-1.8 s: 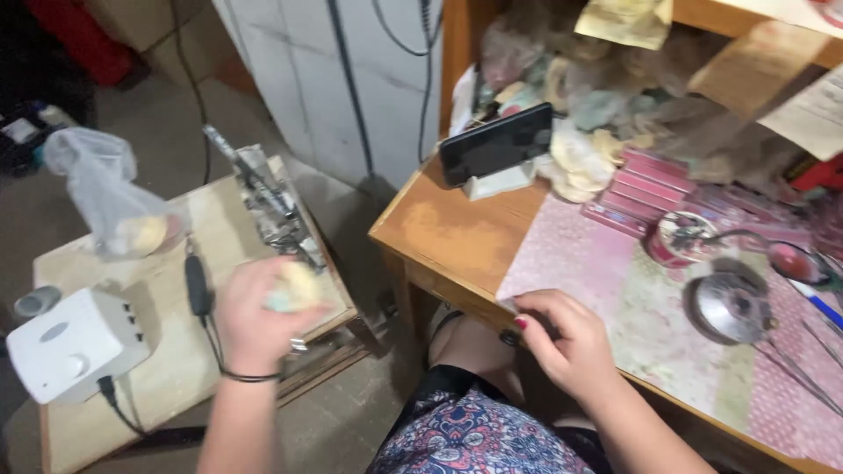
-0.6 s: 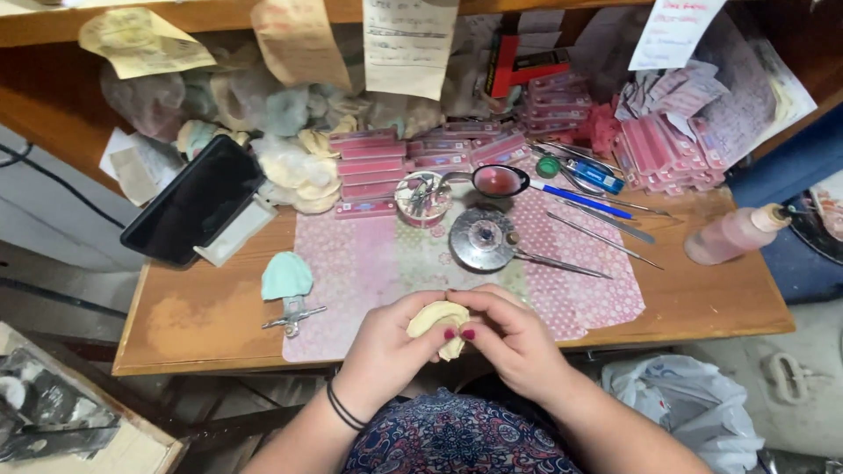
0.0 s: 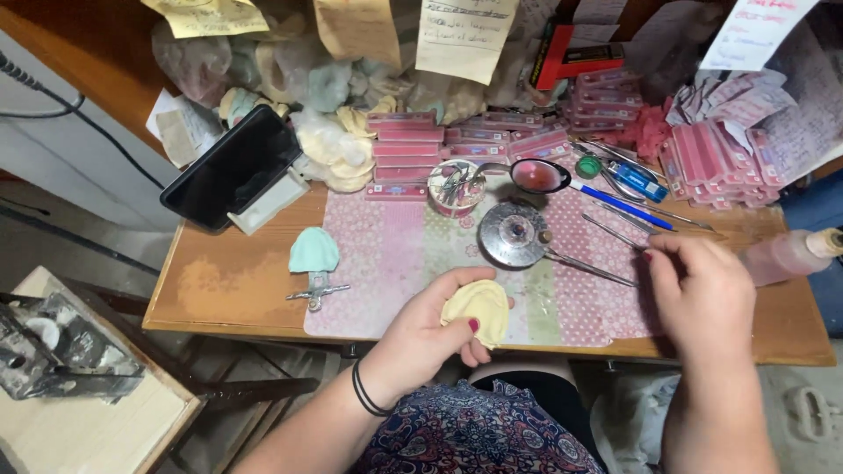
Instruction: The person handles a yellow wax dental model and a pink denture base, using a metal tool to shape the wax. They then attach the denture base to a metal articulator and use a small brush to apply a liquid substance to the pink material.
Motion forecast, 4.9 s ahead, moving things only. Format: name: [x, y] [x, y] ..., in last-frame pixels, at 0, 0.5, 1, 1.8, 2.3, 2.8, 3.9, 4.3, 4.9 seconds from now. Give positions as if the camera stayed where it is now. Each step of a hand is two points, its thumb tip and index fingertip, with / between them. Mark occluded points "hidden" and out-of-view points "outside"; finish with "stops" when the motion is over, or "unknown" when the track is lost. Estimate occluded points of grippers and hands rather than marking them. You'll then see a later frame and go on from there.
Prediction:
loose yellow dental cast: [478, 311] [503, 327] [499, 334] [495, 339] [496, 334] [503, 340] stops
left hand: [473, 325]/[491, 279] [497, 354]/[509, 286] [497, 361]/[507, 299] [491, 362]/[497, 303] [502, 361]/[493, 303] [495, 368]/[500, 310] [500, 366]/[499, 312] stops
right hand: [655, 254]/[654, 245] [503, 327]/[492, 298] [506, 341]/[486, 317] [502, 325]/[483, 317] [510, 352]/[492, 304] [518, 344]/[496, 304] [515, 351]/[503, 307] [508, 349]/[496, 312] [506, 345]/[496, 311]

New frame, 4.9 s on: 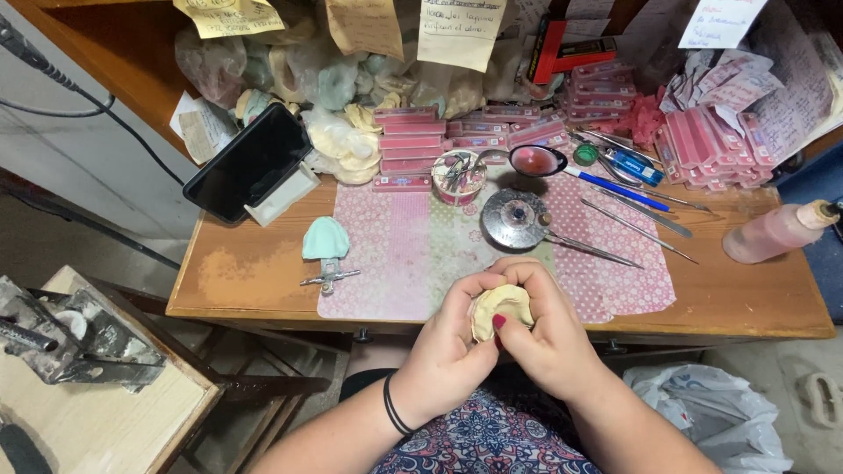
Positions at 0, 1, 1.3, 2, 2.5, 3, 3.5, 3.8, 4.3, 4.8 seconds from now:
loose yellow dental cast: [501, 311] [491, 305] [472, 299] [459, 291] [462, 288] [460, 296] [459, 304] stops
flat metal wax knife: [655, 216] [655, 216] [655, 216] [655, 216] [634, 213] [549, 295] [513, 301] [510, 299] [513, 298] [504, 322]
left hand: [498, 331]/[500, 284] [502, 349]/[481, 275] [473, 311]/[465, 276] [467, 315]/[462, 269] [470, 299]/[468, 263] [468, 302]/[451, 285] [466, 304]/[447, 296] [469, 305]/[449, 304] [466, 307]/[451, 297] [465, 317]/[467, 293]
right hand: [506, 316]/[496, 285] [525, 330]/[513, 269] [534, 331]/[534, 337] [633, 244]/[627, 237] [664, 244]/[662, 219] [573, 312]/[563, 293] [526, 323]/[514, 315] [522, 318]/[513, 312] [525, 316]/[520, 305] [522, 334]/[525, 324]

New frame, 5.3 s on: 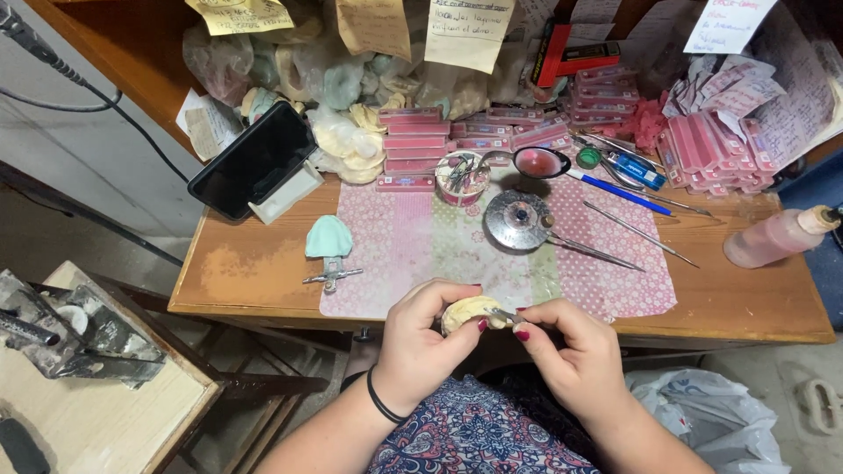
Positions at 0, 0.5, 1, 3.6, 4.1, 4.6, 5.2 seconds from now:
loose yellow dental cast: [470, 313] [468, 309] [472, 316] [457, 269] stops
left hand: [479, 321]/[478, 298] [460, 311]/[475, 284] [461, 319]/[480, 292] [110, 391]/[97, 371] outside outside outside

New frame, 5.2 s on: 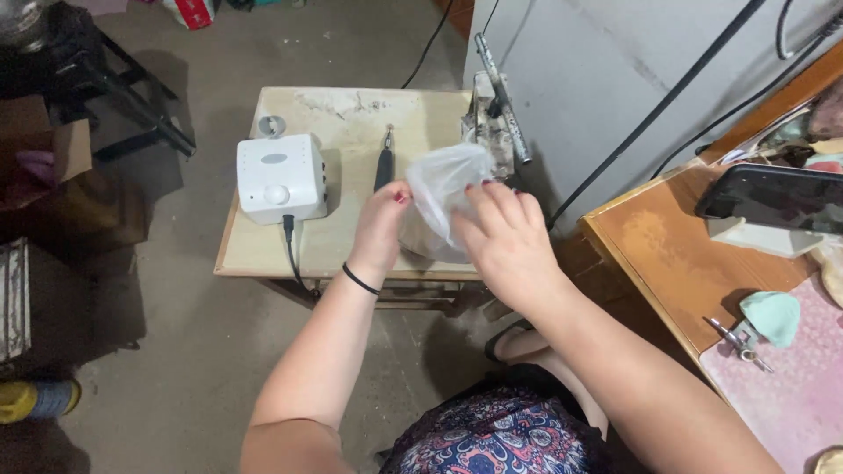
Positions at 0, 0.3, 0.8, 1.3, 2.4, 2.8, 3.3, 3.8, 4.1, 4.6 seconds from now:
loose yellow dental cast: [827, 463] [827, 463] [827, 463] [827, 463] [827, 463] [827, 463] outside outside outside outside
translucent plastic bag: [445, 198] [441, 243] [441, 241] [449, 227] [447, 248] stops
pink denture with teeth: hidden hidden hidden hidden [466, 271] outside outside outside outside outside
left hand: [414, 204]/[417, 203] [415, 250]/[407, 246] [413, 243]/[393, 235] [407, 230]/[413, 212] [469, 260]/[454, 260] [728, 394]/[735, 387] outside outside outside outside
right hand: [465, 242]/[460, 220] [434, 305]/[444, 294] [445, 254]/[471, 253] [448, 243]/[448, 236] [480, 282]/[476, 263] outside outside outside outside outside

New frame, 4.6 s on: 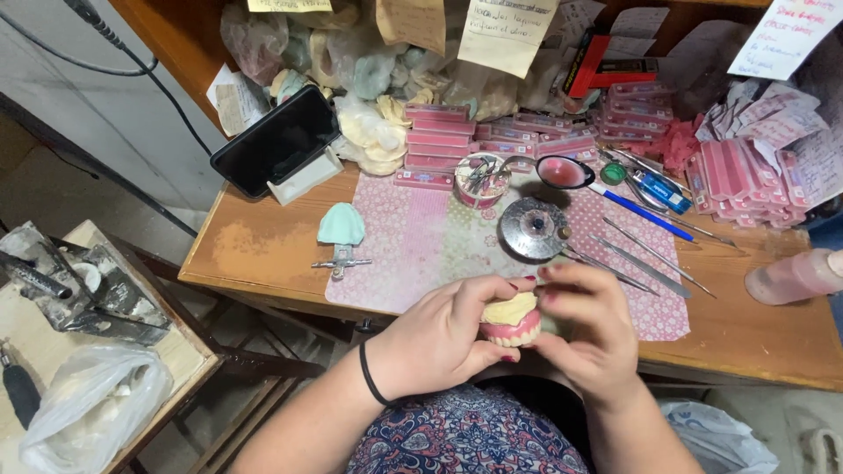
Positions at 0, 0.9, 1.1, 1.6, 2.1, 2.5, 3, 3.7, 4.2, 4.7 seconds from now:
loose yellow dental cast: [510, 308] [493, 281] [487, 275] [486, 296] [482, 299] [513, 291] [513, 305] [133, 438] hidden hidden
translucent plastic bag: [95, 408] [95, 408] [95, 408] [95, 408] [95, 408] [95, 408] [95, 408] [96, 405] [90, 390] [120, 377]
pink denture with teeth: [511, 330] [480, 290] [482, 290] [487, 307] [470, 301] [457, 275] [446, 247] stops
left hand: [519, 360]/[507, 291] [476, 298]/[483, 263] [481, 290]/[475, 263] [488, 306]/[477, 281] [458, 301]/[469, 281] [443, 270]/[446, 265] [422, 290]/[441, 261] [63, 463]/[64, 441] outside/[15, 432] [45, 442]/[48, 419]
right hand: [533, 335]/[547, 299] [488, 315]/[516, 258] [493, 312]/[505, 270] [499, 327]/[501, 301] [493, 324]/[483, 287] [526, 311]/[522, 282] [530, 307]/[512, 270] [153, 427]/[135, 422] [121, 433]/[111, 422] [139, 370]/[144, 362]

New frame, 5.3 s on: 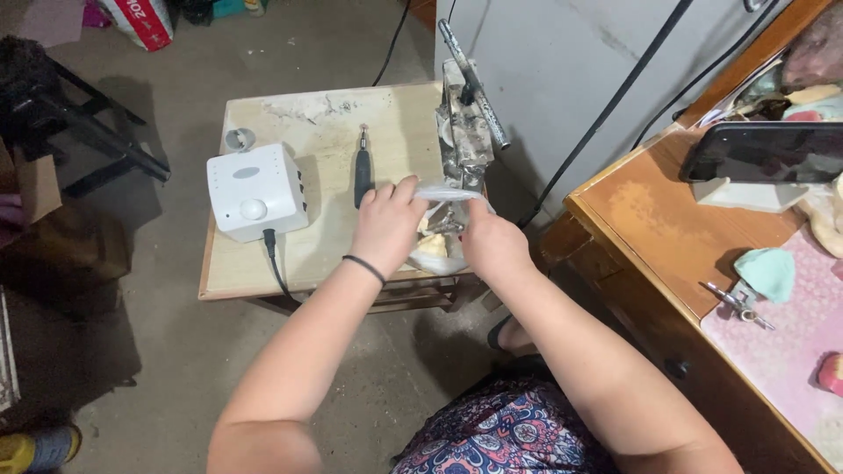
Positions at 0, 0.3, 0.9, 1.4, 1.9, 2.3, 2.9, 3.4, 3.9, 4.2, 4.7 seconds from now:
green dental cast on metal articulator arm: [765, 274] [765, 274] [765, 274] [765, 274] [780, 279] [795, 274] outside outside outside outside outside
translucent plastic bag: [445, 228] [429, 228] [430, 214] [417, 218] stops
yellow dental cast on metal articulator base: [433, 245] [417, 226] [453, 233] [710, 375] outside [832, 354] [711, 276] stops
left hand: [418, 217]/[417, 211] [409, 246]/[406, 219] [413, 236]/[411, 199] [542, 267]/[542, 245] [794, 322]/[791, 253] [823, 321]/[831, 240] outside outside outside outside outside
right hand: [466, 237]/[473, 215] [442, 250]/[448, 203] [467, 244]/[480, 210] [763, 357]/[799, 299] outside outside outside outside outside outside outside

